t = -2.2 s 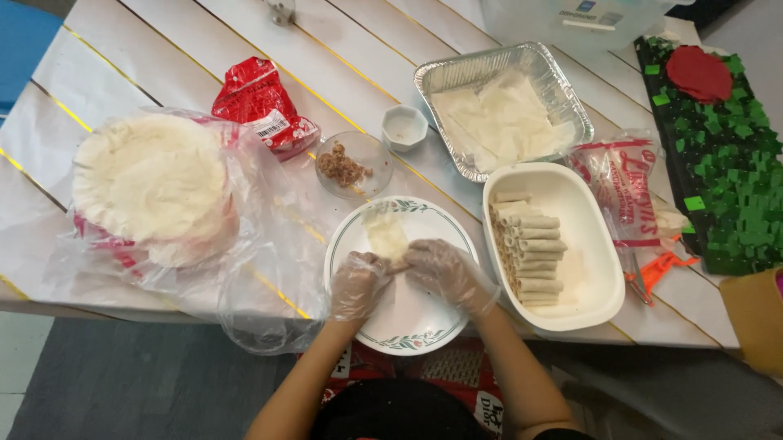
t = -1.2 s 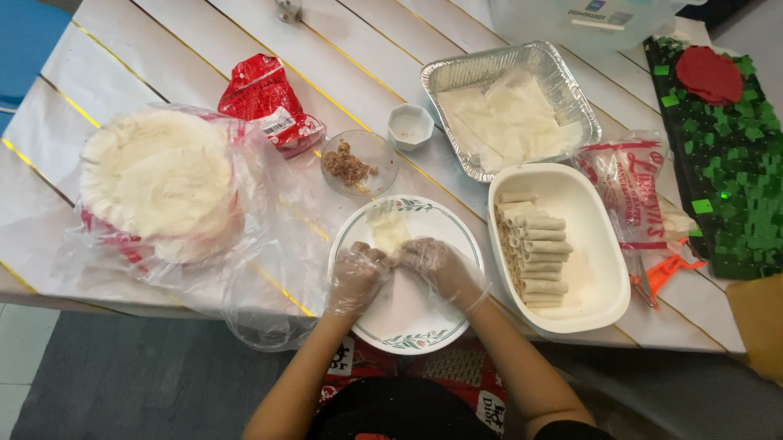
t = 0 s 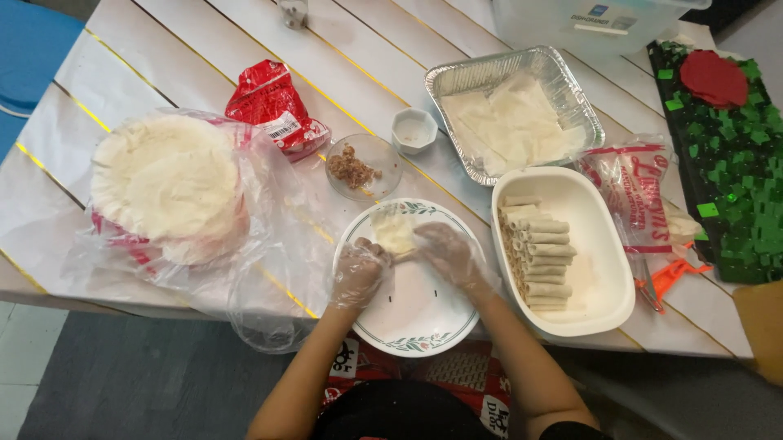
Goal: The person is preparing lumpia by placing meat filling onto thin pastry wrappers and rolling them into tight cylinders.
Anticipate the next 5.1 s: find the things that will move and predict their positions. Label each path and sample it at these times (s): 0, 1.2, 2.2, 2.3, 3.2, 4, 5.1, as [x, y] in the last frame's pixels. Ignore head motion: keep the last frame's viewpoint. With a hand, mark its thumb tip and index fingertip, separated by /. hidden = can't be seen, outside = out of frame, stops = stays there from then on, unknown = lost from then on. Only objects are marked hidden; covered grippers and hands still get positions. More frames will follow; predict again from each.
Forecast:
left hand: [383, 260]/[380, 265] [386, 255]/[382, 255] [392, 256]/[385, 257] [394, 248]/[385, 254] [393, 266]/[385, 269] [381, 260]/[380, 262] [392, 254]/[384, 254]
right hand: [411, 251]/[413, 238] [402, 249]/[397, 250] [412, 248]/[410, 246] [413, 249]/[411, 246] [413, 261]/[413, 260] [405, 250]/[404, 242] [405, 258]/[411, 261]

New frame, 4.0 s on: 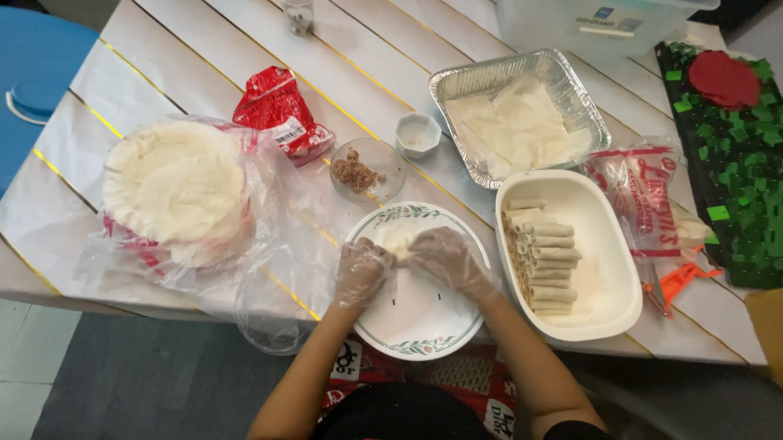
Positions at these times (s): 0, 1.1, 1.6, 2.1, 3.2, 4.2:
lumpia wrapper roll with meat filling: [400, 246] [404, 248] [411, 262] [412, 261] [409, 261] [411, 253]
left hand: [387, 264]/[386, 265] [398, 257]/[390, 257] [395, 280]/[391, 269] [406, 270]/[396, 274] [395, 264]/[395, 267] [402, 258]/[405, 255]
right hand: [411, 253]/[410, 245] [411, 262]/[418, 264] [422, 271]/[421, 285] [423, 283]/[421, 273] [436, 266]/[428, 262] [414, 265]/[412, 253]

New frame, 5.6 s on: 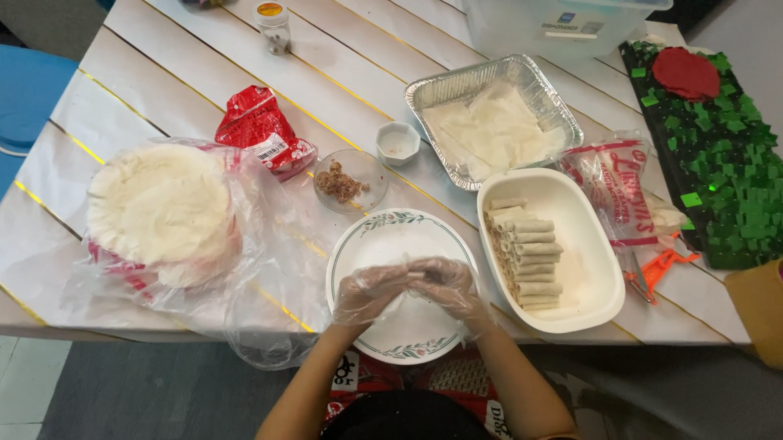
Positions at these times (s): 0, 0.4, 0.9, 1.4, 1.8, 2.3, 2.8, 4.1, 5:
left hand: [372, 281]/[398, 264] [390, 276]/[400, 269] [397, 281]/[402, 281] [398, 284]/[408, 282] [416, 298]/[414, 279] [412, 288]/[401, 277] [403, 293]/[396, 271] [392, 289]/[394, 277] [396, 290]/[391, 281]
right hand: [413, 284]/[416, 270] [410, 282]/[423, 265] [413, 285]/[416, 272] [419, 286]/[421, 273] [411, 293]/[425, 267] [429, 297]/[430, 287] [424, 291]/[429, 283] [416, 295]/[420, 286] [413, 300]/[417, 291]

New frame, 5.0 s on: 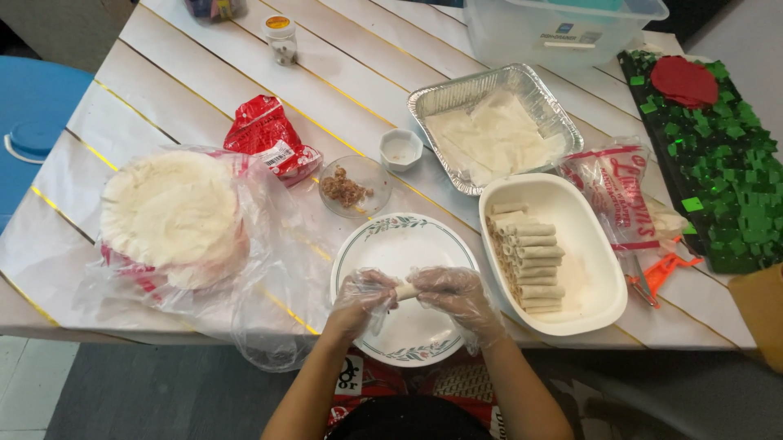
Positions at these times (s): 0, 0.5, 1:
lumpia wrapper roll with meat filling: [407, 291] [410, 282] [428, 289]
left hand: [399, 292]/[394, 284] [410, 300]/[401, 275] [378, 291]/[391, 284]
right hand: [416, 300]/[420, 291] [421, 299]/[421, 278] [442, 298]/[438, 283]

